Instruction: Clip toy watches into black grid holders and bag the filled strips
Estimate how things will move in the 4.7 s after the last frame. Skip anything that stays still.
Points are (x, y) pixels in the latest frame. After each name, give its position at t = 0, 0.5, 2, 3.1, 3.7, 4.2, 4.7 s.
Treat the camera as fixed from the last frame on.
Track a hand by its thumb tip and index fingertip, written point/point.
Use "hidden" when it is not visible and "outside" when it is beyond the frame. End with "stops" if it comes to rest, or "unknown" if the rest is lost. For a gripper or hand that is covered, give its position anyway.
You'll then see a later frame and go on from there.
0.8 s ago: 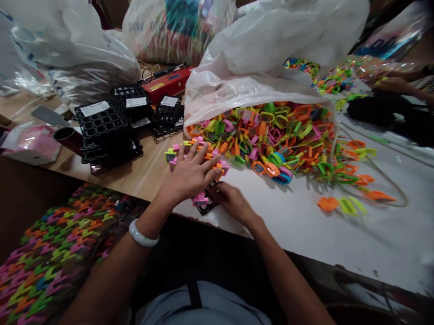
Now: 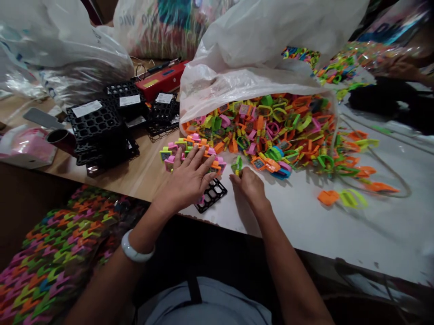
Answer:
green toy watch: (237, 166) (217, 183) hidden hidden hidden hidden hidden
green toy watch: hidden hidden (251, 165) (222, 183) hidden hidden hidden
orange toy watch: hidden hidden (239, 181) (239, 181) (238, 180) (251, 167) hidden
right hand: (233, 174)/(240, 177) (203, 194)/(206, 195) (256, 164)/(248, 159) (213, 192)/(210, 191) (239, 179)/(230, 172) (233, 177)/(231, 174) (211, 188)/(206, 183)

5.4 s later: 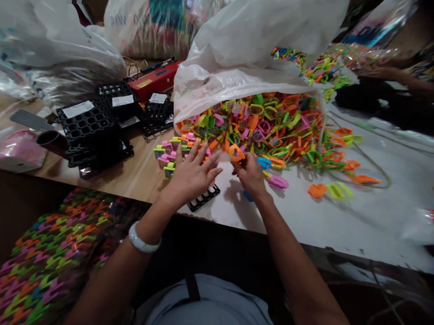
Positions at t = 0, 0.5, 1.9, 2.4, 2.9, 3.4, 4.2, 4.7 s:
orange toy watch: (236, 153) (219, 166) stops
blue toy watch: (248, 196) (248, 196) (202, 199) (196, 200) hidden hidden hidden hidden
pink toy watch: (277, 182) (277, 182) (277, 182) (277, 182) (271, 173) (297, 172) (207, 196) hidden
blue toy watch: (264, 163) (264, 163) (264, 163) (264, 163) (264, 163) (264, 163) (264, 163) (261, 181)
right hand: (229, 163)/(232, 161) (211, 181)/(211, 173) (197, 203)/(193, 200) (217, 188)/(213, 185) (253, 190)/(261, 189) (292, 183)/(298, 185) (204, 199)/(197, 191) (272, 186)/(270, 183)

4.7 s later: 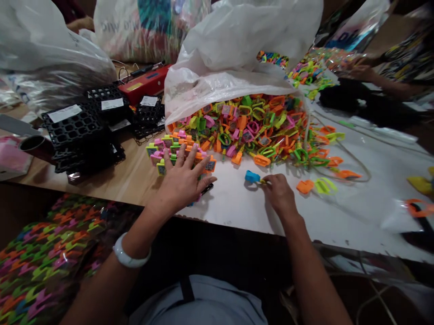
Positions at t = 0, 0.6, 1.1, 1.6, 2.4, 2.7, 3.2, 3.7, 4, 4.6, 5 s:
blue toy watch: (253, 178) (215, 181) (204, 189) stops
orange toy watch: (237, 158) (237, 158) (237, 158) (238, 157) (209, 181) (210, 184) (210, 184) hidden hidden hidden hidden
orange toy watch: (262, 161) (262, 161) (262, 161) (262, 161) (262, 161) (262, 161) (255, 166) (223, 173) (227, 172) (213, 176) hidden
clear plastic bag: hidden hidden hidden hidden hidden hidden hidden hidden hidden (433, 209) (385, 208)
left hand: (215, 176)/(211, 156) (210, 173)/(212, 158) (214, 174)/(212, 157) (212, 173)/(211, 157) (216, 173)/(213, 153) (217, 169)/(216, 156) (215, 169)/(216, 156) (215, 168)/(215, 156) (216, 169)/(216, 157) (217, 172)/(217, 161) (217, 176)/(218, 165)
right hand: (265, 182)/(263, 180) (203, 192)/(200, 190) (201, 194)/(193, 182) (237, 157)/(236, 154) (205, 188)/(199, 181) (230, 169)/(227, 162) (251, 180)/(257, 176) (208, 182)/(208, 180) (211, 181)/(211, 180) (218, 185)/(214, 179) (345, 193)/(347, 194)

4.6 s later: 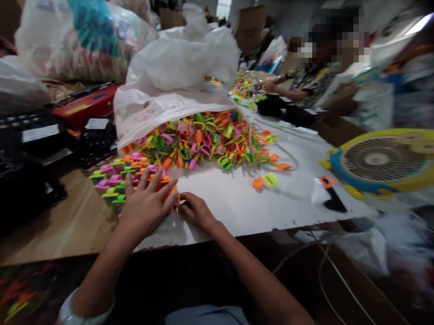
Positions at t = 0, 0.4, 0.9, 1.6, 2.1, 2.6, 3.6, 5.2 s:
black grid holder with toy watches: (136, 193) (136, 193) (136, 193) (136, 193) (136, 193) (136, 193) (136, 193) (171, 230)
blue toy watch: hidden hidden (140, 230) (140, 230) (140, 230) (140, 230) hidden (151, 276)
pink toy watch: hidden hidden (151, 222) (151, 222) (151, 222) (151, 222) hidden (167, 266)
blue toy watch: (162, 218) (162, 218) (162, 218) (162, 218) (162, 218) (162, 218) hidden (177, 260)
clear plastic bag: (319, 192) (305, 193) (319, 192) (297, 177) (208, 191) outside (103, 183) (134, 172)
left hand: (176, 193)/(177, 181) (176, 198)/(179, 184) (242, 192)/(238, 189) (274, 181)/(258, 191) (194, 166)/(197, 167) (25, 115)/(22, 104) (107, 244)/(113, 235) (137, 221)/(141, 214)
right hand: (184, 204)/(180, 199) (284, 185)/(286, 185) (297, 172)/(301, 176) (270, 192)/(272, 196) (220, 171)/(218, 162) (136, 86)/(134, 69) (184, 200)/(177, 192) (181, 182)/(186, 185)

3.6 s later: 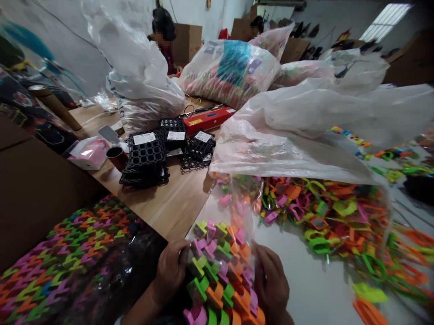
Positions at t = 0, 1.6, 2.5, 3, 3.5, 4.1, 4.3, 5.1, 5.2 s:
black grid holder with toy watches: (221, 278) (230, 283) (219, 302) (219, 318) (215, 308) (218, 317) (221, 315) (231, 301) (233, 303)
clear plastic bag: (224, 226) (239, 219) (235, 231) (245, 242) (224, 242) (234, 239) (240, 236) (245, 229) (246, 229)
left hand: (183, 253)/(189, 249) (200, 241)/(203, 233) (197, 239)/(196, 234) unknown
right hand: (258, 265)/(253, 249) (258, 238)/(259, 240) (239, 253)/(237, 246) (252, 243)/(245, 240) (236, 259)/(235, 260) (250, 288)/(247, 285) (248, 267)/(249, 263) (254, 252)/(251, 253) (259, 251)/(255, 252)

